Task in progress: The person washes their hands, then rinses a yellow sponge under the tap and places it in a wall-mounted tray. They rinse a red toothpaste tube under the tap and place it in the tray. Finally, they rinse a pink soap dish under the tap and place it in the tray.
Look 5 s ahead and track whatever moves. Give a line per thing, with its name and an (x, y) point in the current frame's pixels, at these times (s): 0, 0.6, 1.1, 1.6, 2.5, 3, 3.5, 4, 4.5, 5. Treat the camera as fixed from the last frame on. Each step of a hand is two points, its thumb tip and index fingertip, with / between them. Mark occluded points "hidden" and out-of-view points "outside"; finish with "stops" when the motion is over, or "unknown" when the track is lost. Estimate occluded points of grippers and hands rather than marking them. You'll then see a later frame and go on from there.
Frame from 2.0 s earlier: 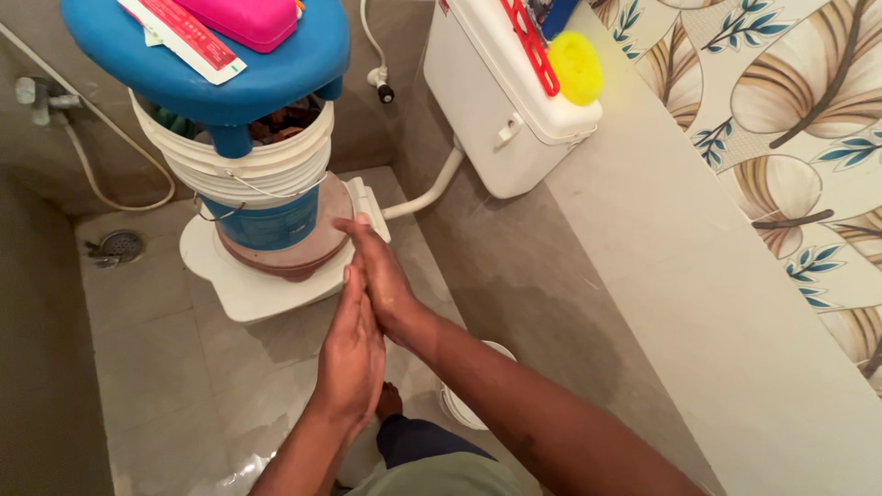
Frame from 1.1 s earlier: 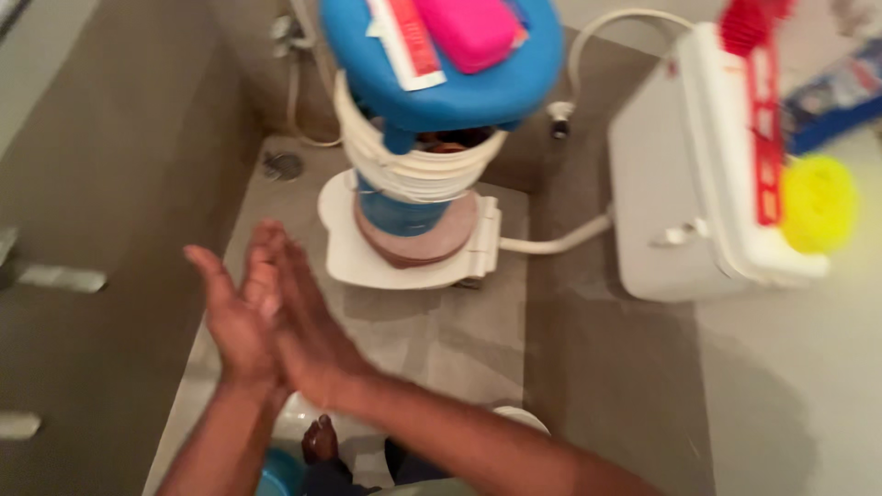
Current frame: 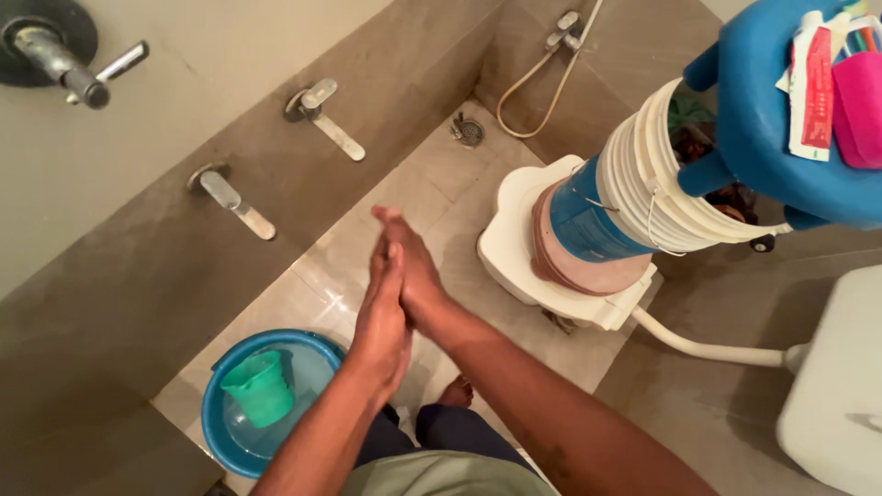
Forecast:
left hand: (389, 255)/(393, 230) (312, 264)/(312, 293) (283, 306)/(307, 307) (214, 234)/(209, 229) (246, 184)/(257, 188) (222, 202)/(236, 201) (231, 225)/(244, 222) (245, 194)/(273, 188) (263, 215)/(276, 209) (234, 199)/(267, 193)
right hand: (393, 213)/(376, 210) (310, 322)/(292, 297) (323, 371)/(313, 346) (314, 287)/(322, 290) (274, 231)/(270, 227) (261, 229)/(268, 228) (260, 212)/(269, 225) (249, 217)/(252, 189) (267, 205)/(272, 193) (252, 244)/(245, 212)

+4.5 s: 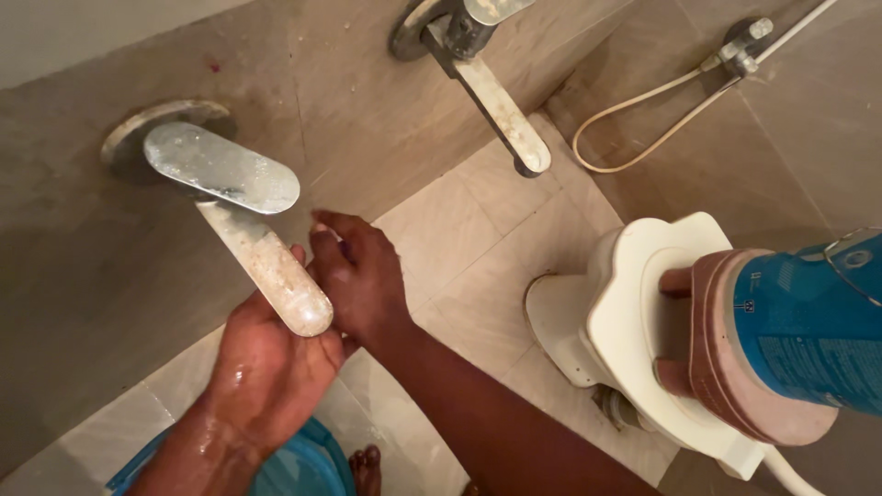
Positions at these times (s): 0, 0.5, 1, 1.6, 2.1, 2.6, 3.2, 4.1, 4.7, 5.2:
chrome tap lever: (222, 167) (222, 167) (211, 173) (184, 197) hidden hidden hidden hidden hidden hidden
left hand: (288, 268)/(319, 257) (232, 230)/(314, 223) (276, 193)/(153, 154) (264, 222)/(168, 149) (251, 332)/(228, 319) outside/(590, 429) outside unknown
right hand: (299, 242)/(307, 214) (257, 353)/(254, 268) (278, 336)/(286, 332) (474, 458)/(470, 458) outside outside outside unknown

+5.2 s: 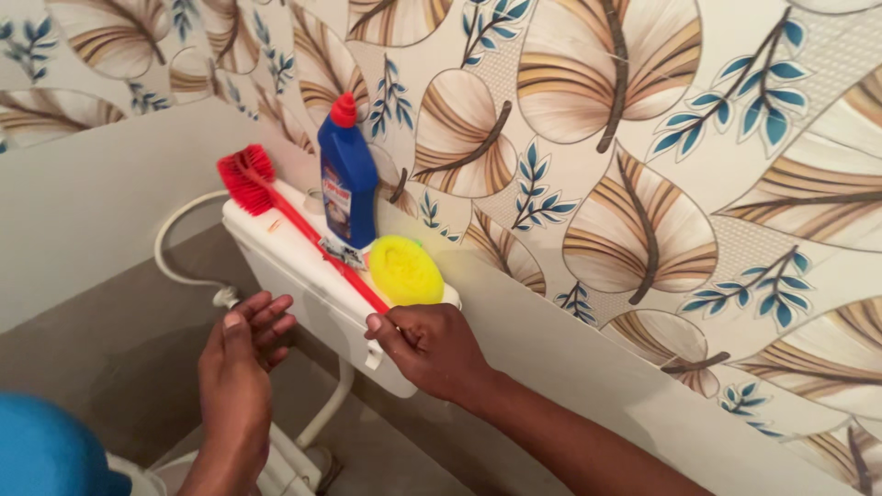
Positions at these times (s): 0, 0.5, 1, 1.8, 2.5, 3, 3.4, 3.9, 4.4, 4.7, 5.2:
yellow sponge: (405, 271) (405, 271) (405, 271) (402, 266) (373, 312) (316, 353) (331, 362) (312, 360) (279, 382) (254, 441) outside
left hand: (229, 314)/(266, 296) (320, 318)/(316, 305) (357, 311)/(354, 300) (393, 274)/(383, 269) (360, 275)/(373, 256) (254, 334)/(315, 298) (299, 367)/(315, 330) (296, 346)/(315, 319) (253, 360)/(264, 336) (183, 468)/(218, 395) outside
right hand: (376, 325)/(378, 339) (387, 314)/(383, 309) (437, 293)/(444, 292) (418, 293)/(419, 275) (375, 305)/(387, 315) (296, 347)/(333, 298) (319, 366)/(326, 329) (313, 353)/(329, 317) (309, 403)/(295, 351) (269, 457)/(252, 399) outside

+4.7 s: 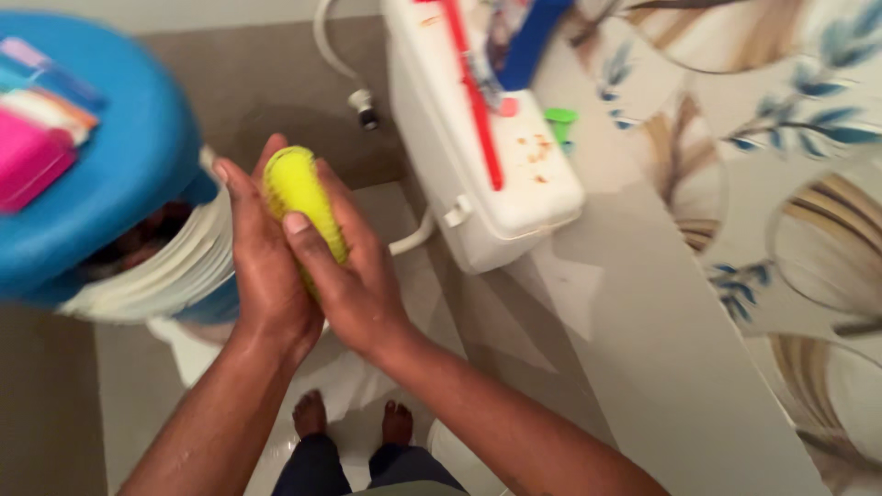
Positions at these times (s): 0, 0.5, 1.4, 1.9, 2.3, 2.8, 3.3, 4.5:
yellow sponge: (305, 209) (179, 292) outside outside outside outside outside outside
left hand: (217, 177)/(289, 143) (98, 281)/(123, 225) outside outside outside outside outside outside
right hand: (297, 220)/(315, 163) (152, 290)/(162, 254) outside outside outside outside outside outside

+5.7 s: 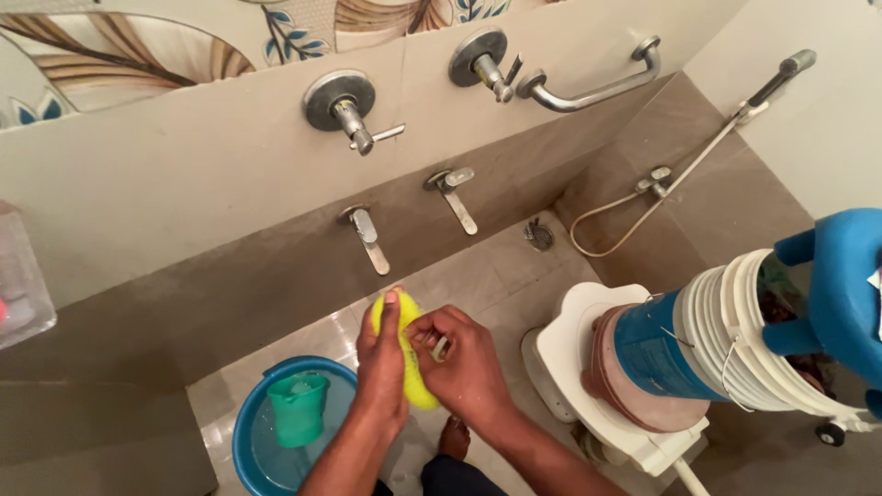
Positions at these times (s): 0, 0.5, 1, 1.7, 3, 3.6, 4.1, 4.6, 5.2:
yellow sponge: (407, 349) (429, 314) (398, 300) (380, 284) (389, 287) (365, 277) (371, 289) (376, 278) (396, 286)
left hand: (387, 298)/(405, 294) (412, 309)/(424, 301) (364, 222)/(360, 222) (355, 244)/(357, 248) (371, 255)/(384, 253) (363, 265)/(364, 267) (357, 272)/(362, 274) (355, 271)/(377, 266) (389, 257)/(395, 258)
right hand: (416, 343)/(414, 329) (419, 307)/(422, 283) (399, 279)/(392, 287) (373, 271)/(372, 256) (381, 272)/(381, 265) (373, 269)/(376, 267) (375, 265)/(383, 257) (368, 273)/(371, 257) (386, 270)/(381, 272)

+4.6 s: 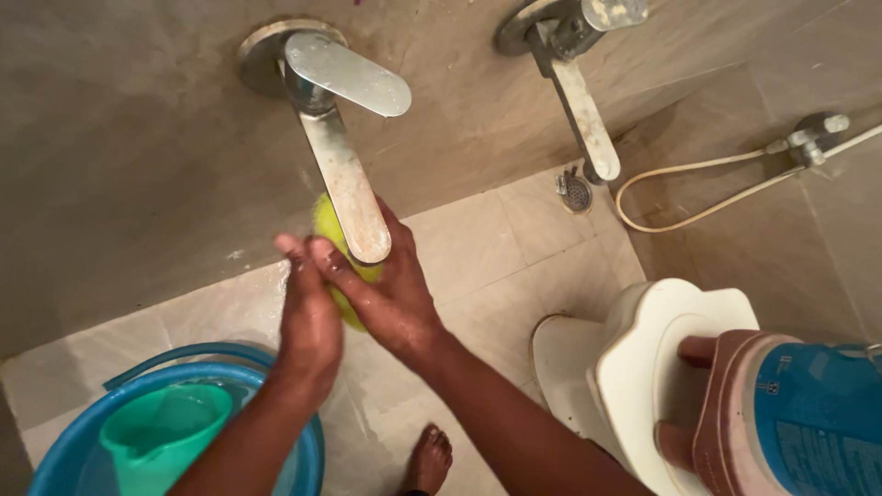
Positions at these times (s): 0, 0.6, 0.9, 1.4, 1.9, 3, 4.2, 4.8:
yellow sponge: (340, 262) (388, 282) (333, 272) (349, 307) (375, 324) (512, 469) outside outside
chrome tap lever: (347, 73) (347, 73) (347, 73) (369, 103) (331, 80) stops
left hand: (287, 240)/(347, 227) (378, 213)/(391, 214) (241, 163)/(227, 133) (397, 122)/(394, 86) (355, 152)/(375, 137) (364, 450)/(398, 412) unknown
right hand: (322, 252)/(334, 210) (368, 244)/(356, 243) (310, 253)/(320, 248) (323, 257)/(362, 208) (330, 274)/(341, 280) (485, 395)/(478, 371) outside outside

